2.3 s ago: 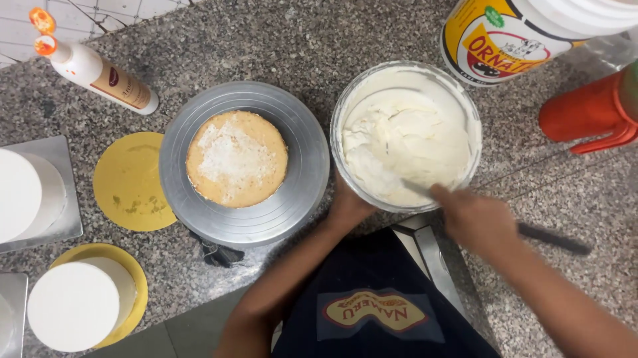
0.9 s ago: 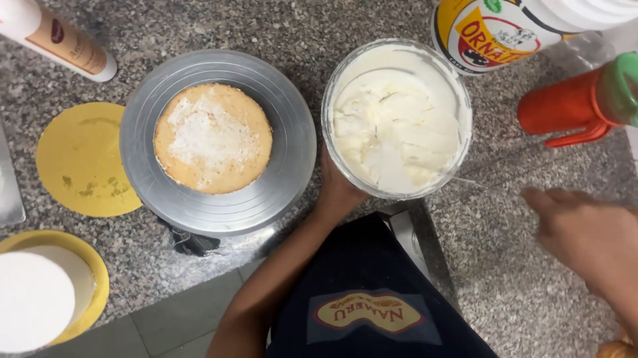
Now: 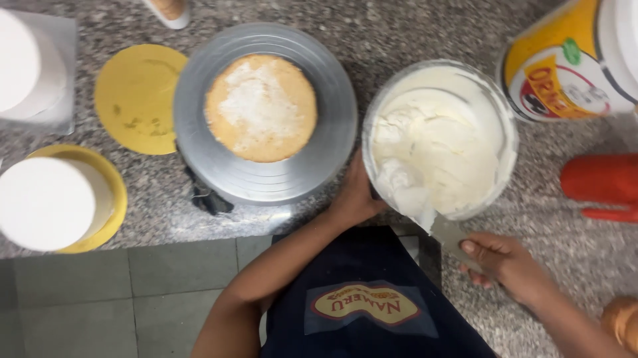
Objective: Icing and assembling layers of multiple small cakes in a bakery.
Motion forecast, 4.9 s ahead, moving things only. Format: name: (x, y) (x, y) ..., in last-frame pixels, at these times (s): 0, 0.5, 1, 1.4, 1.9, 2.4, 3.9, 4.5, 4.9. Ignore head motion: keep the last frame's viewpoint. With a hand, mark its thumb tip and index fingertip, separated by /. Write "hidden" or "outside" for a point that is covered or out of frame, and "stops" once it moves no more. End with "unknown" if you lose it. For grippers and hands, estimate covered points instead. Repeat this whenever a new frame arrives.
long metal icing spatula with black handle: (459, 244) (428, 127) (500, 117) (501, 181) (477, 194) (458, 206) (395, 172) (390, 179) (413, 160)
round metal cake turntable: (265, 114) (265, 114) (265, 114) (265, 114) (265, 114) (243, 91) (298, 129) stops
round sponge cake layer: (261, 107) (261, 107) (261, 107) (261, 107) (261, 107) (261, 107) (306, 127) (307, 130) (302, 130)
left hand: (397, 202)/(372, 140) (333, 232)/(343, 224) (311, 231)/(322, 216) (367, 194)/(362, 155) (368, 195)/(358, 150) (246, 191)/(251, 171) (283, 222)/(287, 212) (298, 231)/(305, 230) (289, 232)/(295, 228)
right hand: (467, 241)/(455, 245) (445, 166)/(446, 137) (524, 141)/(519, 119) (518, 190)/(514, 183) (485, 200)/(479, 192) (467, 204)/(458, 206) (426, 216)/(413, 175) (416, 219)/(403, 178) (421, 207)/(409, 170)

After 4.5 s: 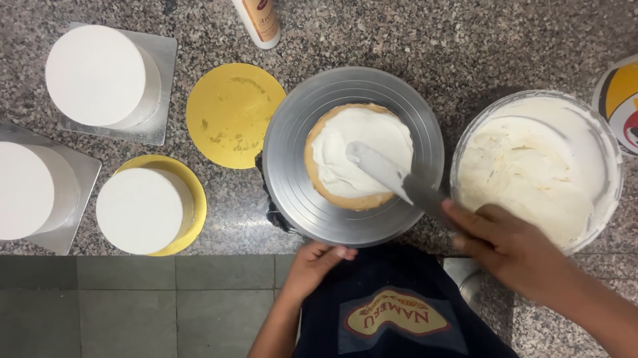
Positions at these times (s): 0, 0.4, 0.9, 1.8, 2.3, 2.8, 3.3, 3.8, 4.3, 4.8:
long metal icing spatula with black handle: (434, 202) (458, 183) (439, 191) (441, 187) (424, 197) (423, 192) (442, 175) (434, 179) (416, 193) (423, 184)
round sponge cake layer: (359, 156) (355, 157) (348, 155) (347, 157) (348, 157) (347, 154) stops
left hand: (336, 248)/(343, 246) (328, 248)/(334, 244) (329, 248)/(336, 245) (328, 249)/(335, 245) (326, 245)/(332, 245) (320, 244)/(327, 241) (315, 243)/(322, 243) (320, 247)/(327, 242) (323, 246)/(331, 244) (313, 243)/(321, 237)
right hand: (461, 243)/(447, 202) (466, 231)/(454, 192) (450, 235)/(442, 196) (451, 237)/(438, 194) (445, 235)/(433, 195) (448, 229)/(440, 188) (458, 215)/(444, 184) (447, 224)/(434, 185) (441, 228)/(428, 191) (456, 220)/(446, 183)

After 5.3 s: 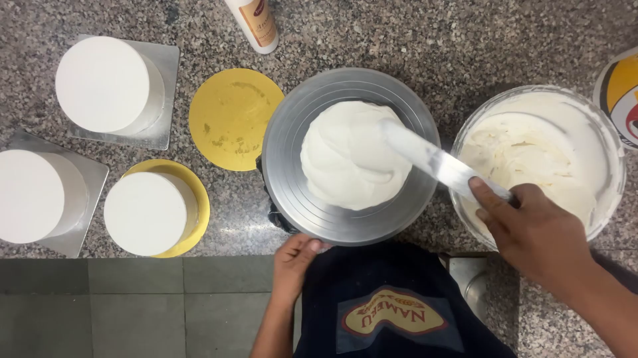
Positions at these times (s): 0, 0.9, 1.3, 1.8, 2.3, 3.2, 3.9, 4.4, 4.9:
long metal icing spatula with black handle: (462, 177) (446, 182) (427, 197) (428, 195) (430, 183) (414, 190) (413, 192) (410, 196) (411, 201)
round metal cake turntable: (351, 157) (346, 157) (348, 155) (344, 155) (336, 154) (338, 147) (339, 149) (337, 155) (339, 160)
round sponge cake layer: (356, 155) (347, 156) (351, 153) (349, 152) (340, 152) (344, 144) (342, 147) (340, 154) (340, 159)
left hand: (323, 242)/(330, 238) (316, 243)/(325, 241) (330, 249)/(336, 248) (320, 246)/(327, 244) (301, 241)/(307, 237) (296, 232)/(300, 235) (328, 248)/(325, 245) (289, 239)/(293, 230) (335, 263)/(331, 243)
right hand: (476, 226)/(459, 191) (473, 226)/(460, 192) (453, 233)/(440, 195) (455, 227)/(446, 187) (454, 224)/(441, 187) (434, 226)/(422, 188) (436, 225)/(420, 189) (434, 234)/(417, 196) (436, 236)/(419, 197)

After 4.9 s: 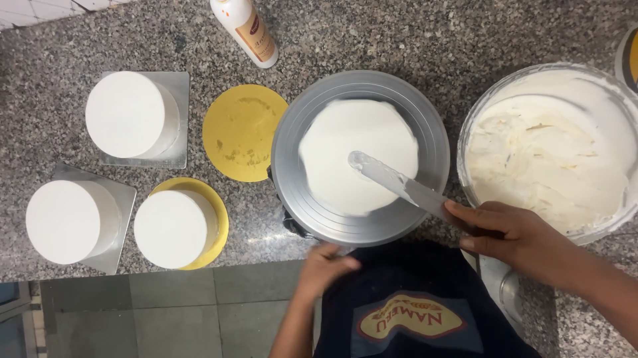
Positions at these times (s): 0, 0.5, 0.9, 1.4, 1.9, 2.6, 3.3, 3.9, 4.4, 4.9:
long metal icing spatula with black handle: (436, 204) (439, 208) (439, 220) (530, 260) (531, 267) (584, 212) (575, 213) (546, 220) (549, 283) outside
round metal cake turntable: (360, 158) (368, 162) (381, 160) (351, 164) (312, 180) (312, 180) (312, 180) (312, 180) (312, 180) (331, 157)
round sponge cake layer: (359, 157) (368, 159) (380, 160) (304, 179) (304, 179) (304, 179) (304, 179) (304, 179) (304, 179) (328, 149)
left hand: (356, 263)/(353, 243) (369, 266)/(370, 260) (384, 257)/(387, 246) (419, 236)/(421, 237) (455, 208)/(477, 225) (420, 190)/(467, 205) (423, 183)/(460, 194) (439, 185)/(463, 192) (399, 221)/(417, 222) (361, 232)/(366, 220)
right hand: (461, 242)/(445, 200) (464, 249)/(447, 207) (473, 262)/(458, 221) (515, 300)/(537, 266) (535, 286)/(521, 283) (613, 233)/(606, 227) (622, 209)/(619, 208) (547, 246)/(542, 237) (540, 309)/(535, 286) outside

